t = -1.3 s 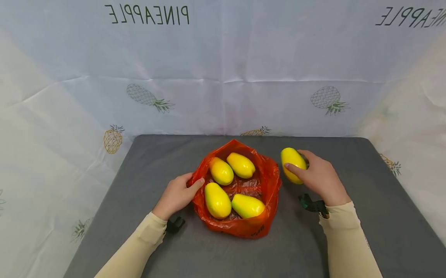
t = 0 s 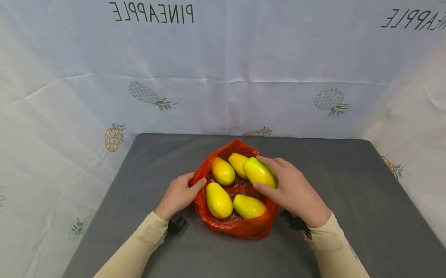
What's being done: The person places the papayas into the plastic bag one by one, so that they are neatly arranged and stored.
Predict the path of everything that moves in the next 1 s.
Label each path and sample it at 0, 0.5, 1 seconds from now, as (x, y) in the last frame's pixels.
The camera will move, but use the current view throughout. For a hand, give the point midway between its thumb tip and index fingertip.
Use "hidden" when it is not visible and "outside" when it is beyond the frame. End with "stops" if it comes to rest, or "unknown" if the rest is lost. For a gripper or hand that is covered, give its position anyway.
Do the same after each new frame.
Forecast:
yellow-green papaya: (260, 174) (251, 181) (251, 184)
right hand: (256, 173) (248, 182) (249, 184)

